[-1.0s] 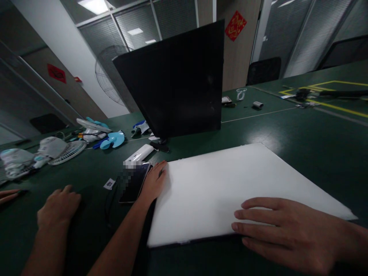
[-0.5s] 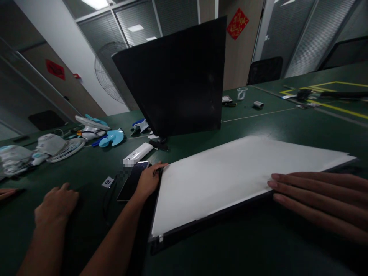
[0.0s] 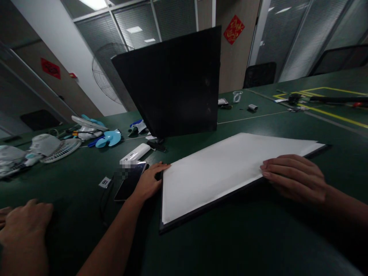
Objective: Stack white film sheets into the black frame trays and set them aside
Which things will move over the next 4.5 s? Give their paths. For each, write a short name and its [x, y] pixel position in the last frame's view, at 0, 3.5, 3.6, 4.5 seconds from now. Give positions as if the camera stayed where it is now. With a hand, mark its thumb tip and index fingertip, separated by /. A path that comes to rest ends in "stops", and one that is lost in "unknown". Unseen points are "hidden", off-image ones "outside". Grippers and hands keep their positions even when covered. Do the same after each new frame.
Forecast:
black frame tray: [221, 201] [327, 127] [321, 139] [204, 205]
left hand: [169, 177]/[171, 167] [161, 236]/[177, 214] [162, 221]/[175, 202] [177, 174]/[177, 161]
right hand: [270, 180]/[260, 178] outside outside/[367, 147] unknown

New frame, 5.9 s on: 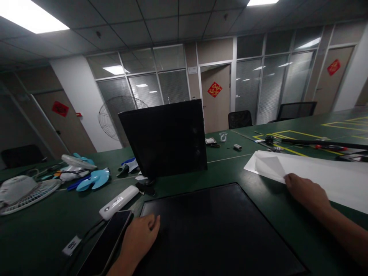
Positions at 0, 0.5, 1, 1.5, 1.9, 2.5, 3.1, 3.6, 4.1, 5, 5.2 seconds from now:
translucent white film sheet: [316, 175] [309, 177] [283, 205] [260, 212] [245, 217] [220, 226] [210, 234] [205, 235] [205, 234] [209, 238] [204, 235]
left hand: [157, 217]/[151, 232] [158, 221]/[150, 238] [158, 222]/[150, 237] [158, 222]/[150, 236] [158, 221]/[150, 237] [161, 220]/[151, 236] [156, 219]/[151, 230] [163, 223]/[161, 212] [157, 227]/[158, 209] stops
right hand: [285, 179]/[286, 181] [278, 177]/[279, 185] [250, 227]/[247, 225] [261, 194]/[259, 186] unknown

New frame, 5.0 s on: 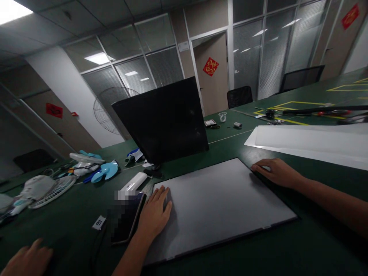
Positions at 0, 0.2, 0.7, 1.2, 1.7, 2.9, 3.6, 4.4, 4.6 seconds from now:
translucent white film sheet: [214, 205] [210, 203] [214, 193] [211, 195] stops
translucent white film sheet: [313, 143] [313, 143] [313, 143] [313, 143] [324, 155] [307, 175] [222, 194] [215, 189] [202, 199]
left hand: [169, 202]/[168, 189] [168, 200]/[167, 189] [172, 205]/[172, 191] [169, 203]/[173, 194] [169, 201]/[173, 194] [169, 202]/[173, 195] [169, 202]/[172, 193] [170, 201]/[171, 190] [170, 202]/[171, 189]

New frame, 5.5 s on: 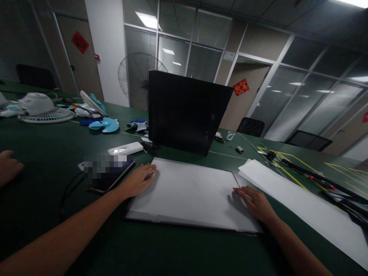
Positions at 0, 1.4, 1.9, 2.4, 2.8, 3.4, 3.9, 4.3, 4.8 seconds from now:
translucent white film sheet: [193, 193] [156, 200] [156, 200] [156, 200] [156, 200] [156, 200] hidden hidden hidden
translucent white film sheet: [304, 204] [294, 203] [221, 185] [209, 195] [200, 194] [193, 187] [192, 194] stops
glossy white sheet: hidden hidden [304, 205] [304, 205] [304, 205] [304, 205] [304, 205] [304, 205] [301, 213]
right hand: [239, 193]/[233, 192] [268, 188]/[271, 190] [230, 207]/[226, 203] [247, 189]/[246, 183] [241, 190]/[240, 188] [236, 196]/[230, 187] [238, 197]/[231, 196] [262, 190]/[267, 185] [266, 191]/[266, 191]

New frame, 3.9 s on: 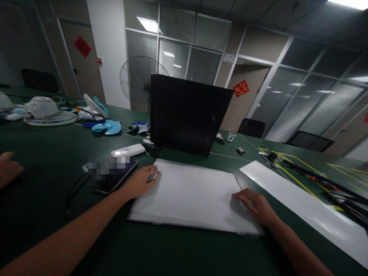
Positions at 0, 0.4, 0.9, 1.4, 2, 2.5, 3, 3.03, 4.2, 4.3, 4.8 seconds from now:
glossy white sheet: [305, 205] [305, 205] [303, 214] [304, 215] [307, 218] [308, 219] [309, 218] [310, 218] [220, 194] [222, 194] [213, 194]
right hand: [240, 197]/[233, 197] [264, 191]/[268, 186] [268, 192]/[268, 192] [261, 191]/[265, 190] [262, 192]/[263, 188] [261, 192]/[264, 187] [264, 191]/[266, 186] [264, 191]/[267, 186] [219, 221]/[211, 203] [224, 209]/[218, 194] [253, 190]/[259, 189]

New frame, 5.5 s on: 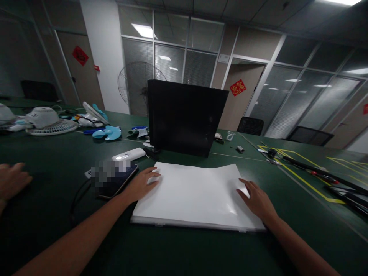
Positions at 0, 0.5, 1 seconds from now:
right hand: [239, 189]/[239, 179] [240, 190]/[242, 182] [248, 189]/[246, 187]

